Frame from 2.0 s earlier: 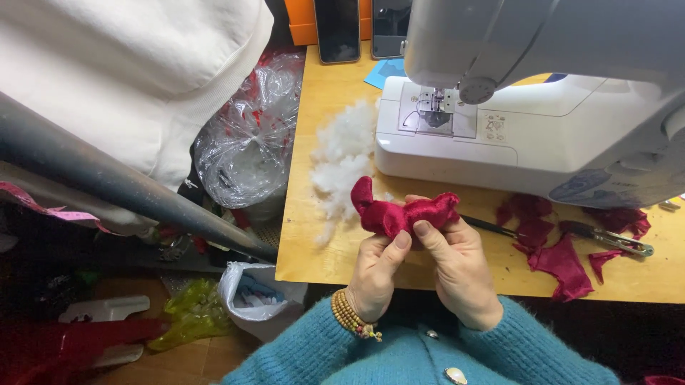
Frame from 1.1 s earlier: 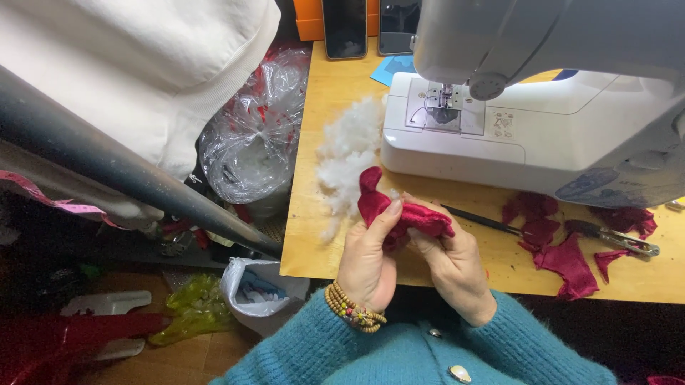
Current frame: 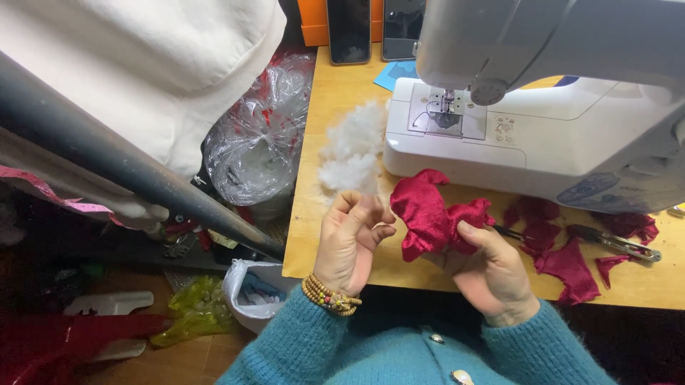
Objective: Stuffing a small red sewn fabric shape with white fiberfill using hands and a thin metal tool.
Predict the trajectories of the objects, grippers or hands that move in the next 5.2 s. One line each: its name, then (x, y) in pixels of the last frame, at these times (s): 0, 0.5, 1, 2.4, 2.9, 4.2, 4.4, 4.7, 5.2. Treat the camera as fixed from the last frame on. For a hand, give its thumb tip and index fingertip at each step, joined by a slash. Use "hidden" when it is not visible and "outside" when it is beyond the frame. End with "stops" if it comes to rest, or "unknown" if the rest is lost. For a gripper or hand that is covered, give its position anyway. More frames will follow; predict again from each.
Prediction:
red satin sewn fabric shape: (433, 217) (429, 213) (431, 212) (435, 223) (436, 208) (404, 182) (407, 184) (415, 179) (413, 176)
wad of white fiberfill: (354, 156) (354, 156) (354, 156) (366, 162) (373, 201) (385, 238) (418, 225) (411, 215) (417, 207)
left hand: (369, 199)/(362, 208) (405, 210)/(392, 192) (433, 228)/(429, 214) (350, 184)/(366, 159) (350, 205)/(360, 144) (376, 255)/(376, 218) (410, 233)/(407, 206) (394, 227)/(407, 195) (430, 229)/(416, 208)
right hand: (462, 224)/(442, 215) (455, 222)/(448, 202) (441, 231)/(444, 224) (461, 208)/(455, 202) (455, 203)/(448, 197) (427, 194)/(428, 193) (410, 219)/(424, 201) (415, 215)/(416, 207) (414, 201)/(413, 199)

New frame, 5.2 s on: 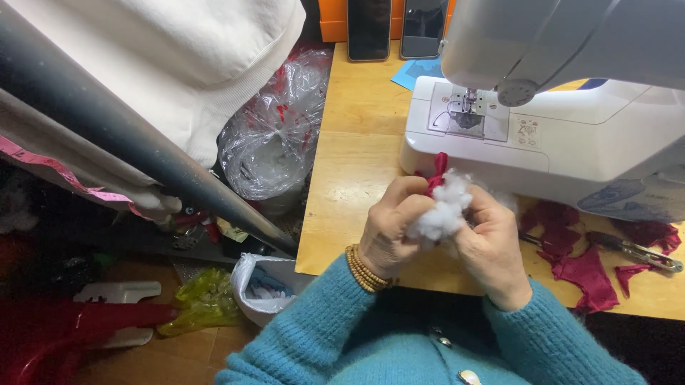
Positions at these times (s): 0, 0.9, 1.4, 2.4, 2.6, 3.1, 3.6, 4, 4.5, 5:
red satin sewn fabric shape: (436, 178) (432, 176) (431, 176) (429, 185) (429, 184) (425, 177) (417, 177) (428, 173) (424, 176) (420, 182)
wad of white fiberfill: (441, 209) (426, 216) (418, 223) (408, 226) (408, 212) (411, 235) (417, 228) (424, 222) (409, 227) (405, 238)
left hand: (451, 231)/(437, 209) (427, 199)/(425, 207) (427, 209)/(418, 199) (420, 209)/(415, 192) (411, 205)/(402, 180) (420, 211)/(419, 193) (424, 194)/(409, 188) (408, 211)/(430, 210) (420, 200)/(426, 203) (412, 210)/(414, 185)
right hand: (435, 202)/(434, 200) (431, 207)/(433, 215) (436, 208)/(432, 207) (430, 216)/(427, 214) (429, 212)/(429, 212) (427, 210)/(428, 213) (424, 211)/(430, 213) (435, 208)/(436, 210) (427, 209)/(425, 212) (423, 215)/(424, 219)

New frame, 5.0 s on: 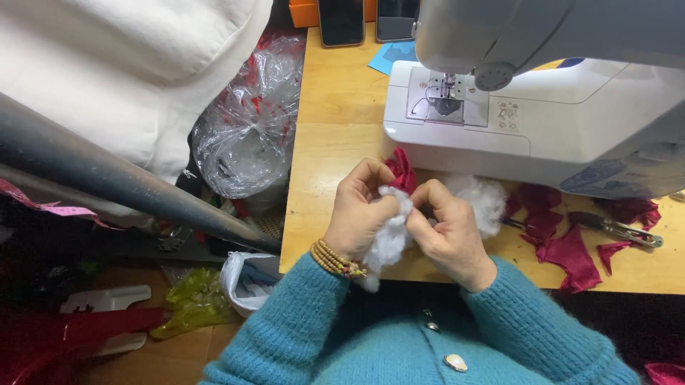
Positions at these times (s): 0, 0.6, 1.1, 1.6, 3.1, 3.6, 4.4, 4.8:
wad of white fiberfill: (389, 233) (393, 223) (394, 219) (399, 229) (388, 208) (391, 205) (401, 211) (393, 226)
left hand: (395, 203)/(395, 178) (395, 218)/(390, 171) (401, 201)/(390, 187) (402, 222)/(410, 205) (393, 199)/(391, 197) (397, 220)/(397, 207) (396, 211)/(405, 183) (405, 210)/(393, 185)

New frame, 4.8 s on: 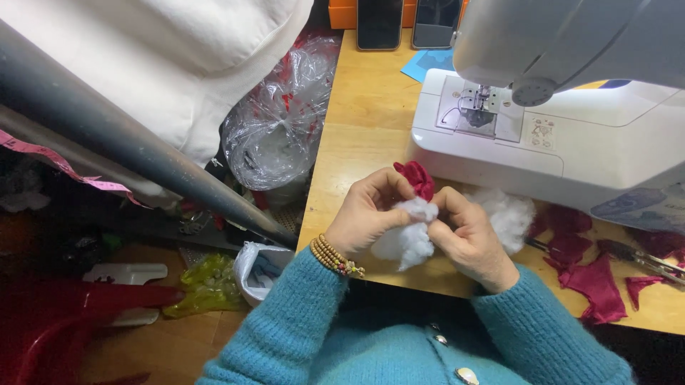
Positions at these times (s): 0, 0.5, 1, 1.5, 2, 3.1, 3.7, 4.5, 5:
wad of white fiberfill: (412, 232) (418, 223) (418, 224) (411, 222) (413, 235) (417, 214) (412, 221) (410, 226) (415, 215)
left hand: (426, 218)/(417, 191) (410, 200)/(417, 207) (409, 206)/(427, 201) (394, 195)/(394, 176) (409, 205)/(410, 197) (404, 203)/(417, 200) (420, 208)/(419, 200) (406, 222)/(407, 192) (413, 196)/(404, 191)
right hand: (428, 221)/(426, 220) (425, 216)/(426, 220) (431, 209)/(430, 213) (433, 205)/(433, 205) (419, 220)/(423, 219) (421, 212)/(426, 213) (426, 215)/(426, 219) (430, 218)/(428, 219) (423, 218)/(425, 221)

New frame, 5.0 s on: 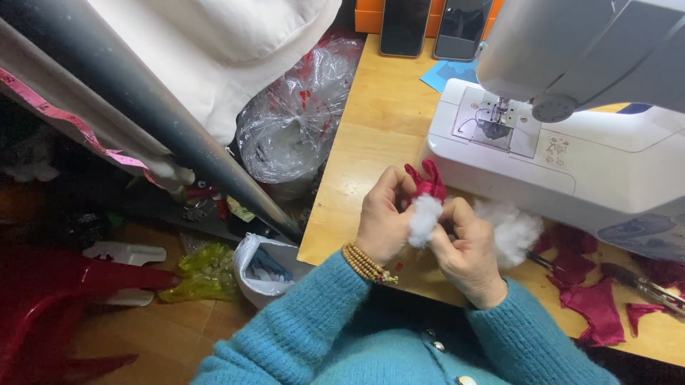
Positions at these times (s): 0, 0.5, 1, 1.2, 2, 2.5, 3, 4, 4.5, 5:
left hand: (425, 201)/(416, 195) (407, 245)/(421, 217) (421, 212)/(418, 198) (419, 213)/(417, 194) (434, 205)/(434, 218) (426, 210)/(434, 204) (436, 212)/(437, 215) (423, 218)/(416, 197) (409, 240)/(420, 226) (420, 217)/(413, 188)

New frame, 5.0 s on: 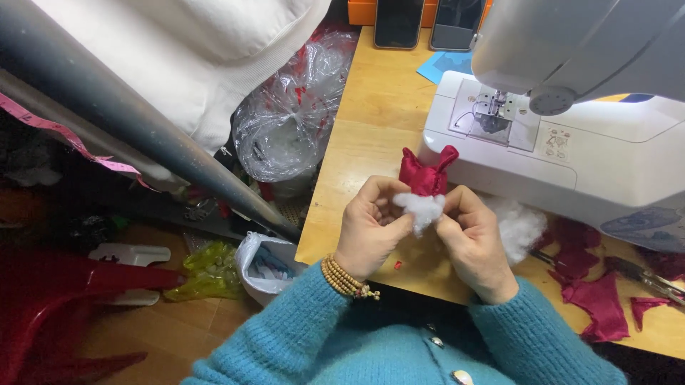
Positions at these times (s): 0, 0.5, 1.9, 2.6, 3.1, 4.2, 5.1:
red satin sewn fabric shape: (425, 176) (424, 182) (411, 201) (357, 184) (384, 215) (425, 226) (441, 204)
wad of white fiberfill: (421, 209) (420, 209) (382, 213) (310, 156) (337, 177) hidden hidden
left hand: (415, 216)/(407, 186) (409, 237)/(410, 229) (408, 224)/(417, 222) (319, 166)/(329, 157) (347, 189)/(360, 180) (436, 257)/(426, 245) (447, 227)/(446, 199)
right hand: (433, 217)/(432, 221) (427, 220)/(426, 223) (445, 223)/(441, 219) (389, 239)/(399, 200) (461, 172)/(390, 179) (413, 186)/(419, 204) (439, 195)/(431, 178)

